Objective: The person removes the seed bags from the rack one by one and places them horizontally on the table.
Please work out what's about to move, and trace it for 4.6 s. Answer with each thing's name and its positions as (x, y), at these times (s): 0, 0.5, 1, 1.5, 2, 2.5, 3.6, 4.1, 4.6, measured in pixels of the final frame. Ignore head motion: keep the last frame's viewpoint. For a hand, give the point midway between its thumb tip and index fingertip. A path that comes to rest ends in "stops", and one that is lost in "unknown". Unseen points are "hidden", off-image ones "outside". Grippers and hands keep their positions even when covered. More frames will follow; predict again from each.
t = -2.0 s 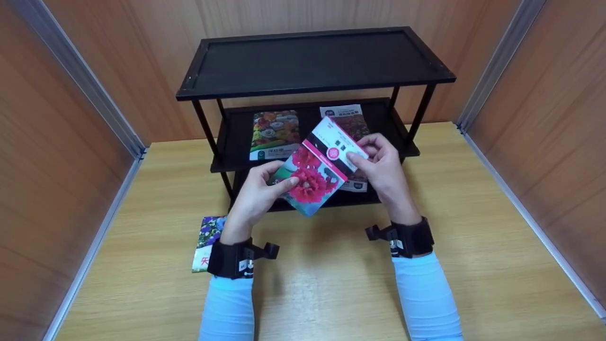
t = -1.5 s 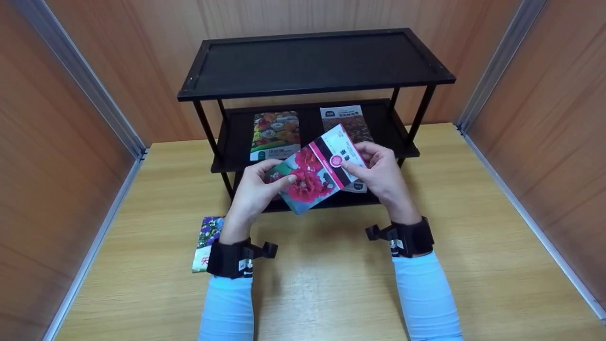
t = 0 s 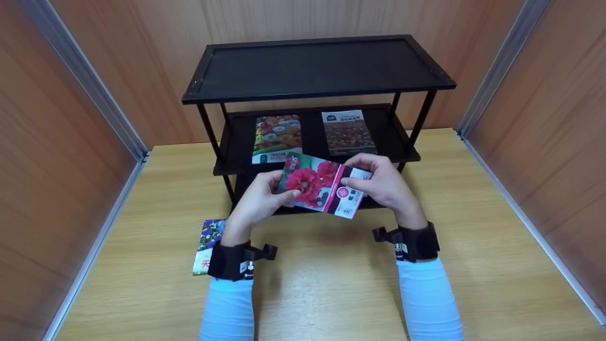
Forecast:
red hollyhock seed packet: (322, 186) (322, 174) (323, 187) (325, 187) (322, 184) (292, 202) (263, 239) (264, 245) (261, 248)
left hand: (295, 185) (291, 171) (295, 177) (299, 174) (295, 174) (265, 191) (240, 227) stops
right hand: (339, 173) (342, 169) (332, 180) (333, 174) (332, 172) (307, 187) (280, 222) (282, 228) (280, 230)

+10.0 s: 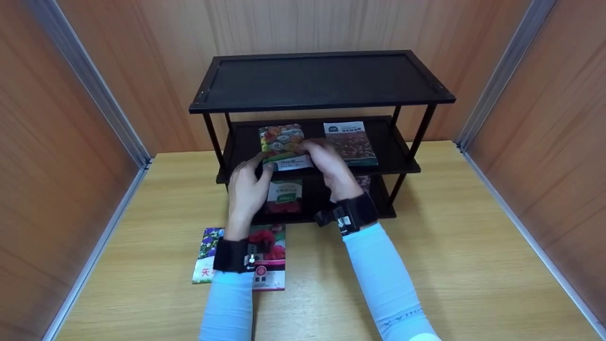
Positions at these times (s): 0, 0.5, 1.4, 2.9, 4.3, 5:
multicolored rose-like flower seed packet: (285, 147) (283, 147) (283, 145) (292, 164) (303, 215) (306, 229)
left hand: (264, 157) (263, 158) (256, 155) (262, 169) (278, 206) (279, 212)
right hand: (294, 149) (300, 144) (298, 148) (309, 172) (319, 196) (319, 202)

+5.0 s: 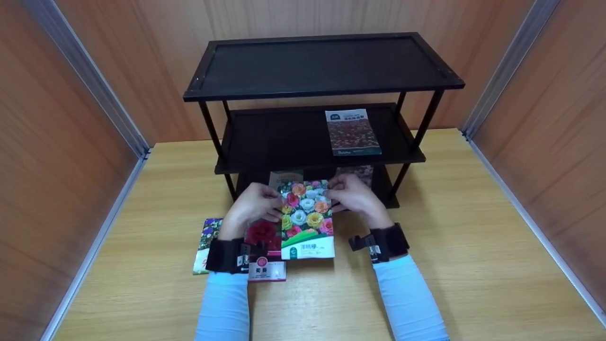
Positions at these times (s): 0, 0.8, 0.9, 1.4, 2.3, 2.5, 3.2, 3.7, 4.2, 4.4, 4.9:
multicolored rose-like flower seed packet: (307, 220) (307, 229) (307, 230) (309, 238) (309, 243) stops
left hand: (279, 203) (278, 213) (279, 214) (283, 222) (284, 228) (283, 228) (282, 228) (281, 228) (282, 224) (280, 216) (280, 207)
right hand: (321, 192) (319, 202) (319, 204) (323, 214) (322, 222) (322, 223) (323, 223) (324, 223) (325, 221) (326, 216) (324, 202)

